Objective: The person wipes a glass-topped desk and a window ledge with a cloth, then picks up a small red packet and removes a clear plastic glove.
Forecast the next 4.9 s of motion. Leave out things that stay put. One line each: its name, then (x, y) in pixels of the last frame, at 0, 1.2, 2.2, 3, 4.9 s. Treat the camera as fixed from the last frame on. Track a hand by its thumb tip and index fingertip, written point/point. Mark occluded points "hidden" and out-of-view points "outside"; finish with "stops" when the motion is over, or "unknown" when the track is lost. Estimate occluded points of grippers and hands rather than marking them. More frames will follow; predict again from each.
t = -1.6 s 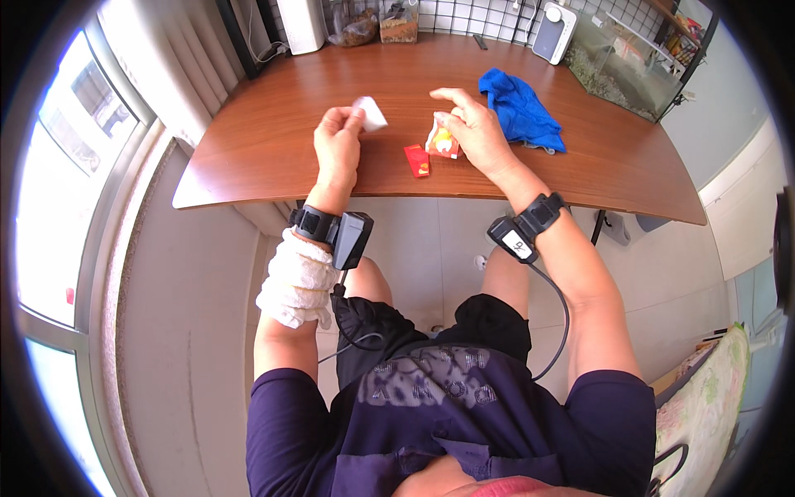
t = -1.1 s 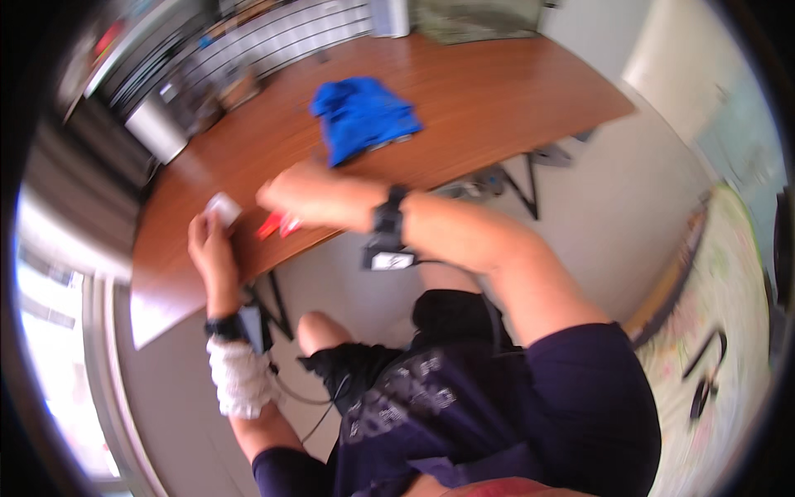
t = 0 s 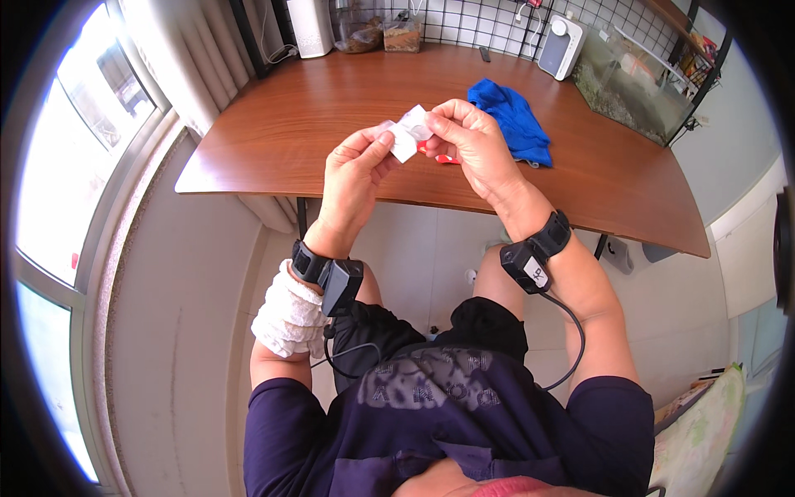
clear plastic glove: (407, 132) (395, 128) (360, 119) (350, 118) (348, 110)
clear plastic glove: (407, 132) (395, 128) (360, 119) (350, 118) (380, 92)
left hand: (384, 133)/(393, 125) (386, 135)/(385, 137) (366, 117)/(373, 112) (342, 107)/(339, 101) (310, 98)/(321, 93)
right hand: (430, 117)/(429, 124) (404, 115)/(401, 118) (377, 111)/(388, 118) (372, 106)/(382, 105) (380, 97)/(375, 97)

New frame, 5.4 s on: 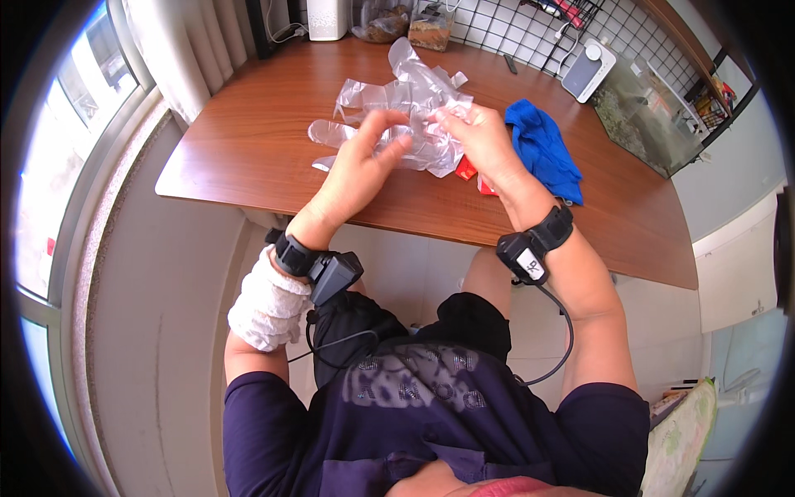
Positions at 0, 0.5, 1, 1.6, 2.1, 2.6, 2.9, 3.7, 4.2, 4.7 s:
clear plastic glove: (379, 137) (391, 134) (403, 127) (398, 156) (415, 157) (410, 154) (408, 142) (415, 127) (404, 150) (404, 150)
clear plastic glove: (420, 99) (427, 101) (428, 101) (434, 114) (447, 116) (460, 120) (468, 119) (479, 107) (529, 159) (516, 196)
left hand: (402, 137)/(407, 128) (422, 148)/(407, 129) (391, 123)/(389, 115) (368, 109)/(369, 108) (404, 131)/(402, 125) (439, 157)/(426, 130) (385, 146)/(396, 138) (435, 186)/(444, 137) (520, 260)/(517, 237) (452, 151)/(478, 152)
right hand: (439, 113)/(427, 114) (435, 116)/(435, 125) (411, 114)/(397, 118) (423, 122)/(415, 126) (432, 120)/(428, 135) (449, 126)/(443, 132) (499, 111)/(486, 133) (508, 94)/(495, 103) (566, 170)/(550, 159) (539, 217)/(522, 213)

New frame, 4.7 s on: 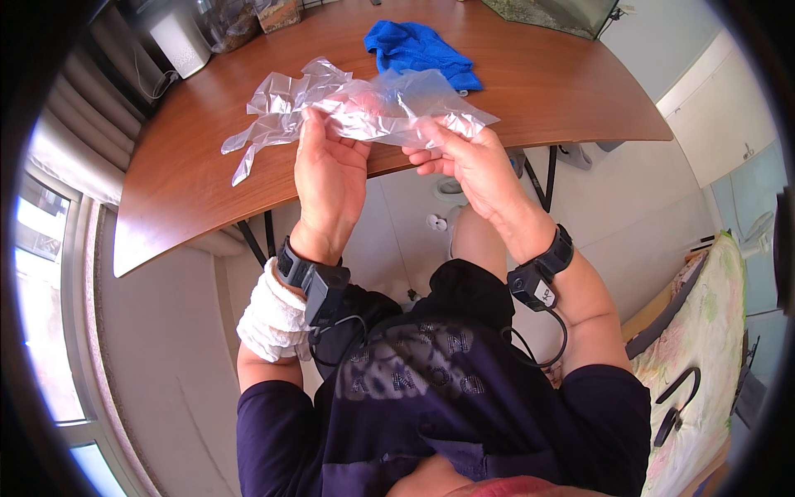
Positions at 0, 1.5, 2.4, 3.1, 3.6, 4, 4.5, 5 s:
clear plastic glove: (397, 112) (321, 113) (349, 109) (338, 98) (340, 107) (334, 99) (343, 99) (327, 95)
left hand: (310, 103)/(340, 90) (308, 119)/(306, 118) (329, 100)/(339, 100) (326, 90)/(333, 89) (325, 96)/(330, 98) (320, 98)/(321, 99) (324, 94)/(329, 93) (312, 90)/(313, 82)
right hand: (431, 121)/(416, 126) (353, 90)/(361, 83) (355, 90)/(366, 95) (347, 91)/(355, 98) (345, 75)/(348, 92) (353, 60)/(355, 78) (333, 75)/(350, 85) (328, 102)/(340, 97)

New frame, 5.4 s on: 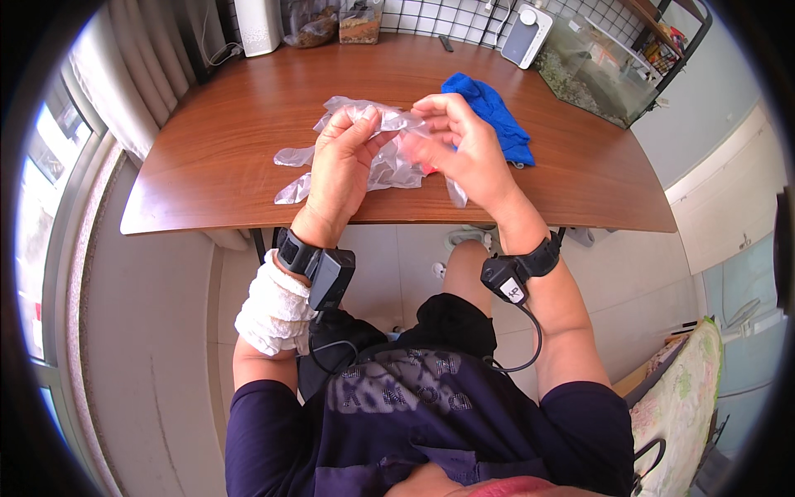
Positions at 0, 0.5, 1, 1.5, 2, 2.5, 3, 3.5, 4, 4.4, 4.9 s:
clear plastic glove: (400, 134) (396, 138) (421, 146) (450, 145) (455, 151) (461, 157) (474, 157) (471, 148) (427, 130) (429, 126) (442, 99)
left hand: (373, 114)/(385, 109) (356, 126)/(365, 118) (382, 145)/(375, 131) (397, 142)/(381, 127) (409, 142)/(392, 130) (418, 152)/(411, 136) (434, 167)/(433, 167) (419, 141)/(406, 139) (411, 131)/(404, 126) (430, 156)/(429, 126) (362, 182)/(357, 162)
right hand: (415, 121)/(419, 124) (452, 155)/(452, 153) (469, 175)/(470, 173) (458, 168)/(440, 163) (506, 318)/(477, 321) (466, 157)/(453, 151) (454, 146)/(450, 161) (460, 149)/(470, 153) (434, 167)/(423, 179) (451, 160)/(446, 124) (464, 130)/(476, 118)

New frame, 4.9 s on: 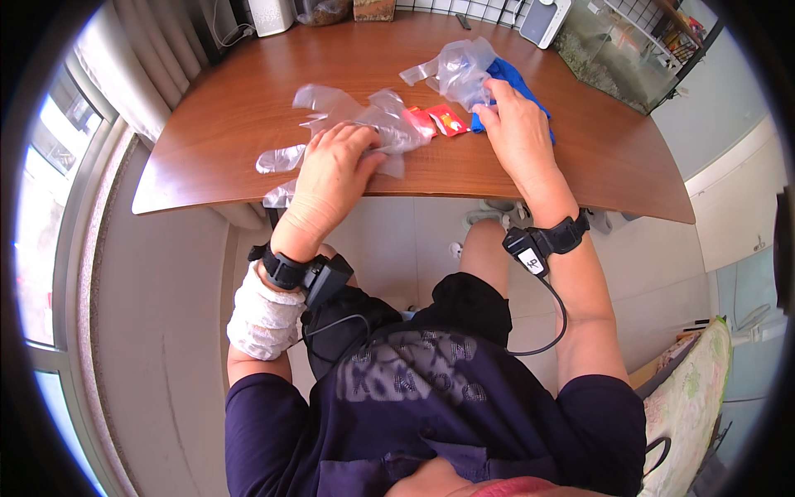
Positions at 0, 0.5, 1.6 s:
clear plastic glove: (348, 130) (265, 83) (390, 125)
clear plastic glove: (457, 72) (405, 87) (405, 87)
left hand: (377, 155)/(371, 136) (294, 97)/(289, 95) (437, 183)/(402, 146)
right hand: (481, 105)/(493, 93) (430, 126)/(437, 118) (447, 115)/(442, 126)

